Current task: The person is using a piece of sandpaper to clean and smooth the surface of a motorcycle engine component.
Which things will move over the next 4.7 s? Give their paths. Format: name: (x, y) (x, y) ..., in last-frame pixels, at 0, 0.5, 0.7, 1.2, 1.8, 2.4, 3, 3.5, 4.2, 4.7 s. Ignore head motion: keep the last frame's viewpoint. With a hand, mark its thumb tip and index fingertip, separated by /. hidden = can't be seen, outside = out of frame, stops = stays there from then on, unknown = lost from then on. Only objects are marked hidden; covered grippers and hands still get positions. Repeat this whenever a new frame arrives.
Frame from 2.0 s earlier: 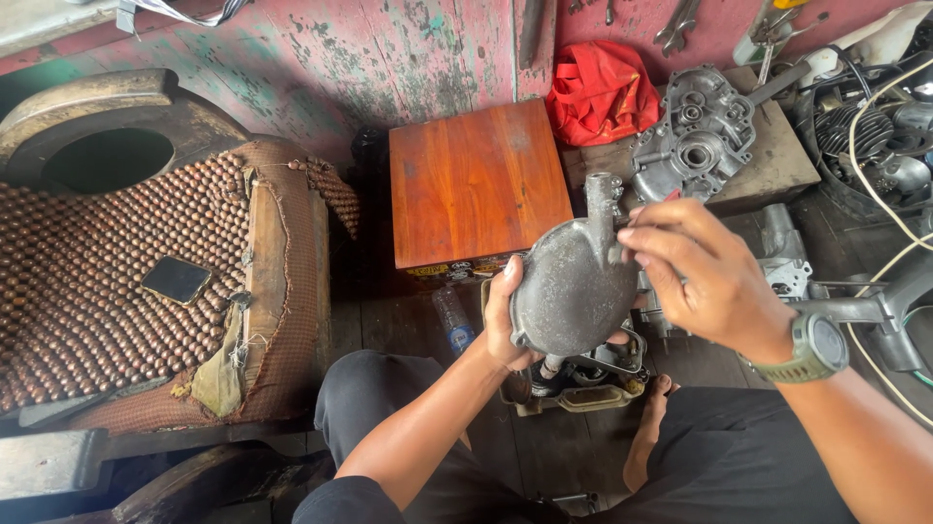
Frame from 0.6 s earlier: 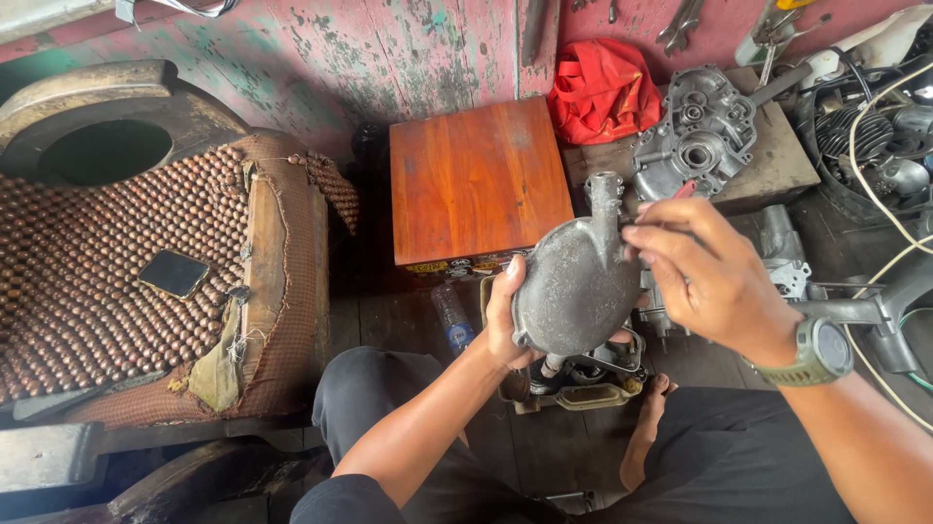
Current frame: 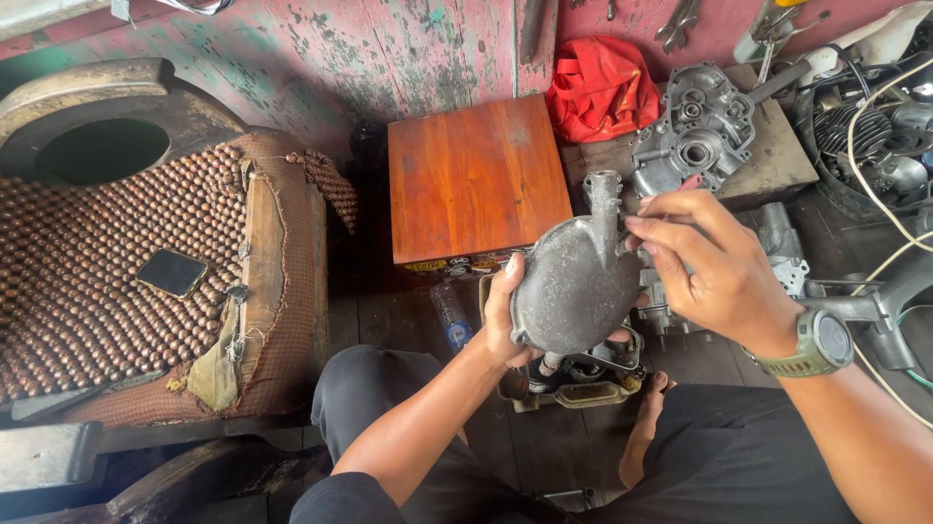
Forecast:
thin red-handled sanding tool: (660, 207) (658, 211) (662, 211) (664, 208) (666, 216) (667, 215) (676, 209) stops
left hand: (515, 259)/(600, 238) (510, 257)/(596, 241) (511, 259)/(585, 242) stops

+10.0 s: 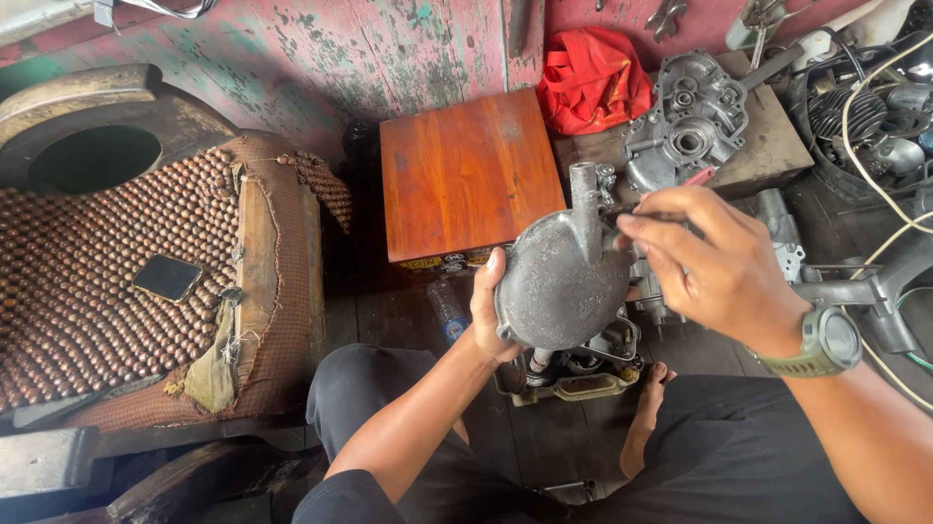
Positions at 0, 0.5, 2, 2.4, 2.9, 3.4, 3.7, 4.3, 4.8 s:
round gray metal engine cover: (563, 274) (564, 274) (565, 274) (564, 274) (563, 275) (566, 270) (583, 256) (639, 249) (633, 228)
thin red-handled sanding tool: (665, 201) (660, 208) (666, 204) (661, 210) (664, 205) (669, 200) (695, 191) (731, 200) (731, 188)
left hand: (493, 253)/(569, 238) (496, 252)/(576, 241) (498, 253)/(587, 242) (494, 251)/(575, 237) (494, 253)/(569, 236) (494, 249)/(568, 232) (510, 236)/(593, 224) (542, 218)/(647, 232) (540, 197)/(641, 198)
right hand: (643, 234)/(627, 223) (644, 242)/(619, 235) (642, 238)/(628, 227) (642, 242)/(621, 234) (650, 234)/(626, 225) (655, 228)/(634, 217) (674, 224)/(658, 209) (716, 217)/(699, 210) (712, 207)/(692, 199)

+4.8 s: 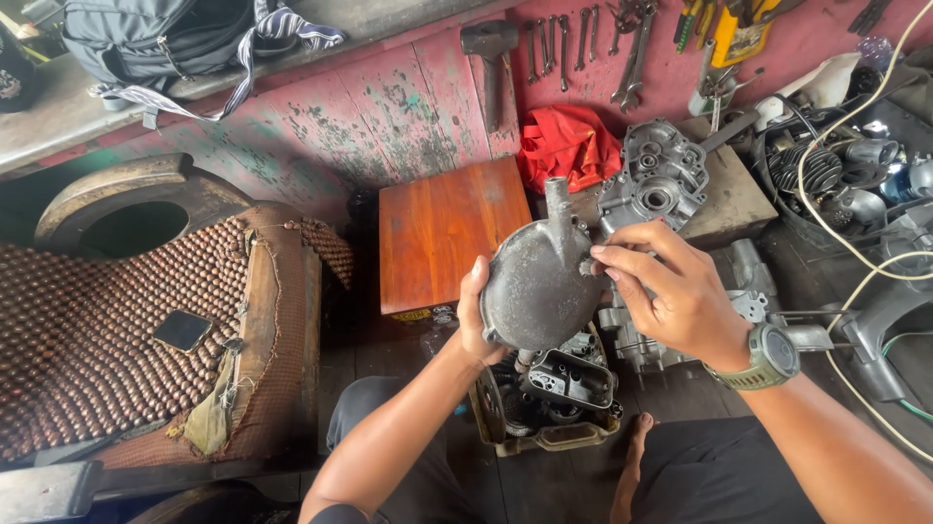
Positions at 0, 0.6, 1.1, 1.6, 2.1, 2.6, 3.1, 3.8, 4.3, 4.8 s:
round gray metal engine cover: (542, 281) (513, 275) (500, 281) (505, 284) (512, 289) (508, 289) (507, 290) (505, 293) (507, 295) (512, 296)
thin red-handled sanding tool: (624, 246) (590, 239) (569, 234) (573, 239) (576, 239) (583, 233) (575, 245) (586, 237) (580, 246) (580, 247)
left hand: (465, 257)/(547, 256) (451, 253)/(534, 247) (441, 264)/(520, 256) (448, 265)/(513, 250) (454, 269)/(524, 261) (449, 271)/(521, 258) (450, 271)/(523, 263) (447, 271)/(518, 257) (449, 273)/(523, 262) (454, 276)/(525, 267)
right hand: (612, 262)/(593, 256) (580, 255)/(562, 246) (565, 251)/(548, 238) (564, 261)/(543, 254) (567, 262)/(548, 255) (575, 253)/(554, 244) (561, 268)/(539, 261) (573, 258)/(553, 252) (571, 265)/(546, 264) (571, 270)/(548, 266)

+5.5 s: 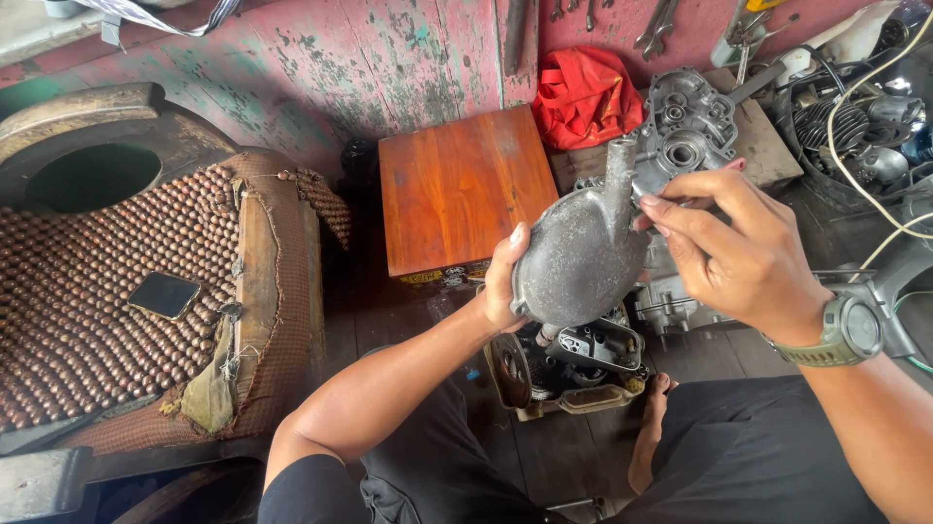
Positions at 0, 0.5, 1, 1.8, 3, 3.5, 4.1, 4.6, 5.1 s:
round gray metal engine cover: (582, 252) (584, 251) (585, 251) (589, 244) (593, 225) (599, 234) (589, 231) (585, 232) (588, 218)
left hand: (522, 228)/(601, 227) (529, 225)/(607, 230) (532, 222)/(609, 229) (534, 215)/(612, 220) (531, 207)/(612, 220) (538, 216)/(620, 223) (518, 216)/(594, 205) (504, 216)/(594, 208) (499, 196)/(600, 194)
right hand: (671, 212)/(650, 206) (655, 226)/(632, 219) (653, 231)/(630, 223) (666, 209)/(638, 203) (657, 214)/(637, 208) (670, 215)/(648, 207) (658, 220)/(632, 214) (652, 219)/(631, 217) (646, 212)/(624, 211)

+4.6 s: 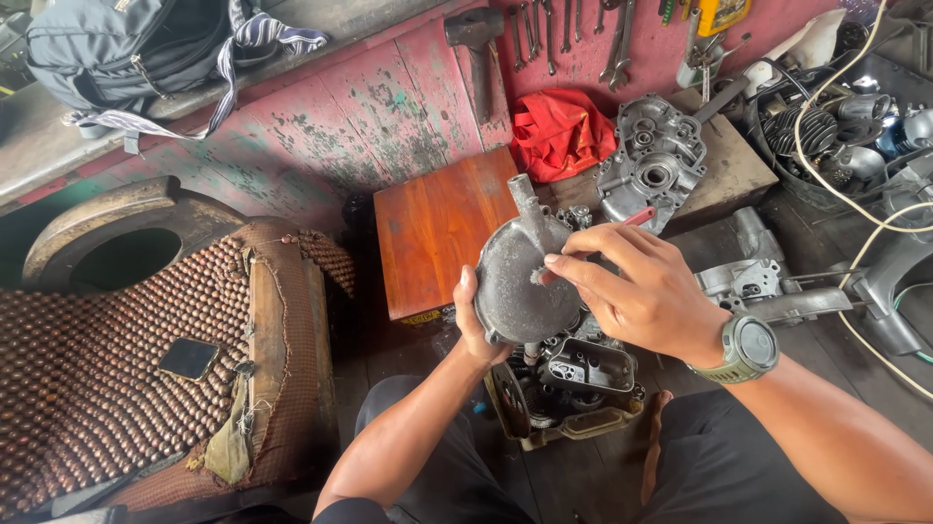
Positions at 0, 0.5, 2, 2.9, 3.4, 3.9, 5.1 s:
round gray metal engine cover: (529, 275) (522, 266) (520, 263) (514, 265) (510, 266) (509, 265) (516, 270)
thin red-handled sanding tool: (599, 242) (591, 235) (597, 217) (587, 221) (584, 224) (585, 223) (593, 223)
left hand: (455, 270)/(537, 252) (445, 255)/(530, 245) (441, 252)/(526, 232) (431, 252)/(521, 241) (429, 266)/(522, 250) (425, 255)/(518, 240) (433, 263)/(526, 241)
right hand: (570, 265)/(549, 266) (565, 259)/(545, 260) (571, 238)/(551, 239) (561, 242)/(536, 243) (558, 244)/(533, 246) (560, 250)/(531, 250) (569, 250)/(537, 249)

